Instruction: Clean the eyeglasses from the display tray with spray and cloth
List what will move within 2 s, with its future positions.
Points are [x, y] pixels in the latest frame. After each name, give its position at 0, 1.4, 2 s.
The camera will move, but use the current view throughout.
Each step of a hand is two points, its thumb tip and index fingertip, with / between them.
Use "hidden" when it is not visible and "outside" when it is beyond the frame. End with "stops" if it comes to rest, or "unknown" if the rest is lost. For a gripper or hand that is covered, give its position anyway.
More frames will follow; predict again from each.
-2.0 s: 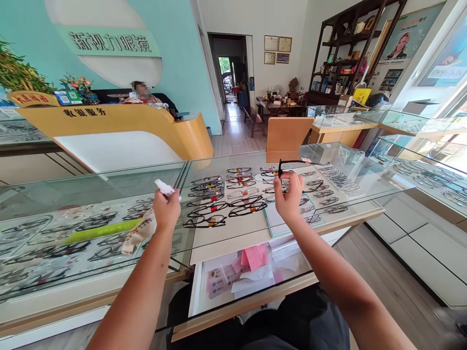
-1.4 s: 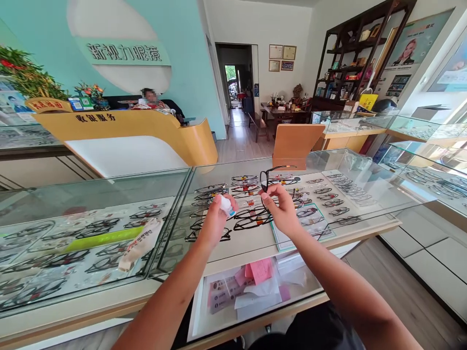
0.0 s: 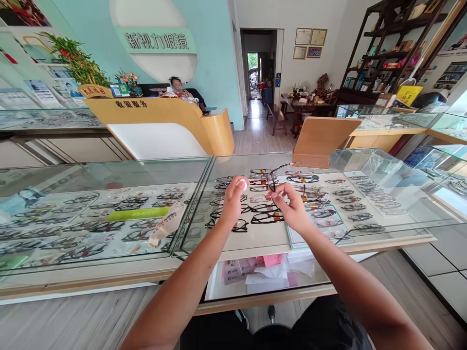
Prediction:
black-framed eyeglasses: [274, 183] [281, 184] [289, 183]
small white spray bottle: [243, 187] [264, 199] [218, 179]
left hand: [246, 183]/[250, 190] [271, 202]/[267, 200] [226, 181]/[222, 177]
right hand: [272, 194]/[274, 198] [285, 187]/[285, 191] [292, 183]/[292, 186]

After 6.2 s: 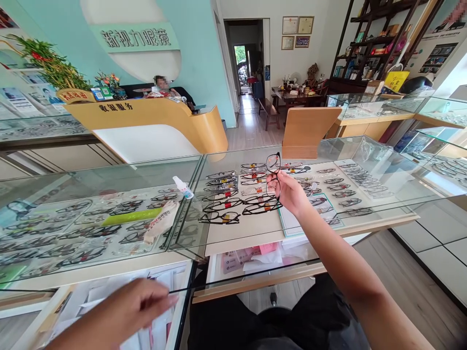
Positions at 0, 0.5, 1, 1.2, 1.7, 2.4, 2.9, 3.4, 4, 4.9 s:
black-framed eyeglasses: [274, 174] [291, 169] [289, 170] [286, 172] [285, 174] [281, 174] [290, 167] [261, 137] [255, 135] [246, 144]
beige cleaning cloth: [161, 222] [161, 222] [166, 209] [165, 216] [156, 217] [216, 195] [258, 171] [244, 165] [241, 181] [219, 180]
right hand: [277, 173]/[277, 177] [288, 170]/[289, 174] [287, 173]/[290, 176] [285, 174]/[287, 177] [283, 177]/[287, 179] [280, 176]/[282, 181] [289, 169]/[291, 175] [260, 134]/[261, 143] [258, 134]/[258, 145] [248, 150]/[255, 164]

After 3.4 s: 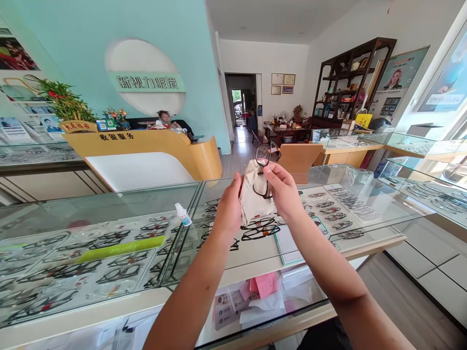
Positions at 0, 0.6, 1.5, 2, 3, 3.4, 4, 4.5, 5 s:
black-framed eyeglasses: [263, 170] [260, 170] [254, 177] [256, 175] [259, 179] [269, 174] [261, 178] [272, 171] [269, 175]
beige cleaning cloth: [255, 193] [256, 203] [243, 203] [246, 201] [248, 215] [239, 197] [253, 198] [251, 193] [243, 198]
left hand: [241, 174]/[251, 176] [261, 191]/[262, 193] [256, 188]/[258, 185] [263, 191]/[263, 183] [252, 185]/[257, 203] [230, 169]/[252, 168] [240, 175]/[263, 177] [253, 188]/[255, 183] [242, 180]/[241, 186]
right hand: [263, 168]/[263, 174] [264, 170]/[262, 177] [256, 181]/[259, 191] [260, 177]/[262, 185] [259, 178]/[260, 188] [275, 167]/[274, 175] [262, 175]/[262, 182] [275, 166]/[273, 174] [272, 169]/[271, 176]

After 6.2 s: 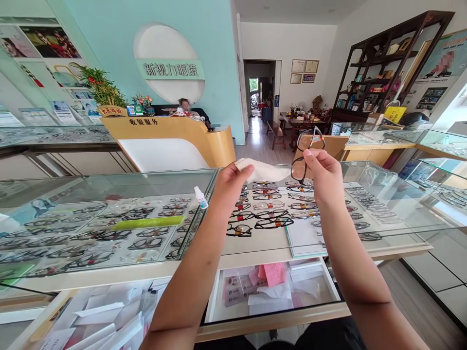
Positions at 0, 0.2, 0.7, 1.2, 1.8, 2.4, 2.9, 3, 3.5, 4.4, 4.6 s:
black-framed eyeglasses: [303, 156] [283, 163] [283, 162] [281, 163] [265, 179] [263, 177] [265, 178] [266, 178] [267, 183] [275, 185] [275, 186]
beige cleaning cloth: [263, 172] [261, 179] [274, 191] [263, 184] [255, 172] [255, 172] [254, 173] [256, 173] [258, 181] [264, 185] [263, 186]
left hand: [256, 164]/[253, 164] [266, 171]/[261, 172] [275, 173]/[274, 188] [268, 167]/[258, 168] [257, 164]/[247, 158] [264, 169]/[264, 165] [265, 176]/[261, 168] [267, 178]/[264, 167] [268, 171]/[261, 178] [275, 190]/[267, 184] [279, 191]/[263, 186]
right hand: [304, 151]/[303, 158] [287, 158]/[282, 166] [283, 159]/[279, 168] [284, 161]/[280, 169] [261, 177]/[261, 185] [261, 181]/[258, 188] [266, 180]/[262, 188] [267, 179]/[263, 188] [265, 189]/[264, 199] [275, 187]/[274, 199] [274, 192]/[272, 204]

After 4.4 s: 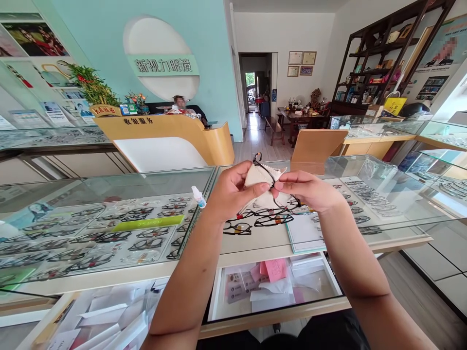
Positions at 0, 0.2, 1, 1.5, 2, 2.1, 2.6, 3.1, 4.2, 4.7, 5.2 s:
black-framed eyeglasses: [273, 183] [272, 184] [269, 181] [278, 168] [282, 160] [278, 160] [276, 155] [292, 143] [277, 170] [259, 159] [263, 158]
beige cleaning cloth: [261, 183] [261, 184] [259, 179] [253, 176] [256, 180] [265, 190] [272, 187] [257, 183] [233, 184] [214, 185] [214, 186]
left hand: [273, 188]/[264, 182] [278, 189]/[260, 185] [268, 173]/[265, 171] [234, 151]/[242, 156] [247, 158]/[252, 167] [264, 166]/[268, 174] [285, 179]/[279, 179] [249, 158]/[257, 167] [267, 179]/[244, 151] [247, 174]/[216, 149] [246, 174]/[215, 149]
right hand: [273, 186]/[273, 197] [272, 190]/[271, 202] [269, 185]/[267, 198] [283, 164]/[278, 178] [288, 158]/[278, 166] [285, 157]/[274, 165] [280, 157]/[267, 164] [299, 141]/[282, 148] [298, 169]/[287, 167] [288, 176]/[298, 147] [292, 174]/[301, 149]

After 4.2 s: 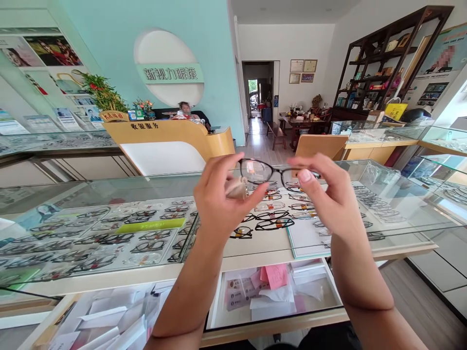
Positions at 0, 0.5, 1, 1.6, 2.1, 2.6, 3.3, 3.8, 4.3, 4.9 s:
black-framed eyeglasses: [277, 174] [260, 164] [264, 163] [266, 162] [259, 162] [256, 161] [258, 166] [266, 168] [266, 166] [264, 173]
beige cleaning cloth: [236, 188] [217, 188] [218, 189] [222, 192] [225, 186] [218, 188] [219, 193] [222, 190] [225, 188] [223, 196]
left hand: [268, 183]/[246, 156] [249, 178]/[221, 154] [248, 178]/[220, 154] [246, 179]/[222, 151] [248, 174]/[223, 147] [250, 175]/[211, 151] [251, 177]/[211, 150] [255, 180]/[218, 153] [255, 177]/[221, 147] [264, 187]/[221, 159]
right hand: [297, 173]/[287, 171] [288, 180]/[298, 153] [291, 178]/[300, 155] [291, 180]/[304, 152] [282, 184]/[298, 154] [283, 178]/[293, 148] [301, 171]/[296, 154] [312, 165]/[304, 161] [311, 164]/[304, 162] [307, 164]/[303, 166]

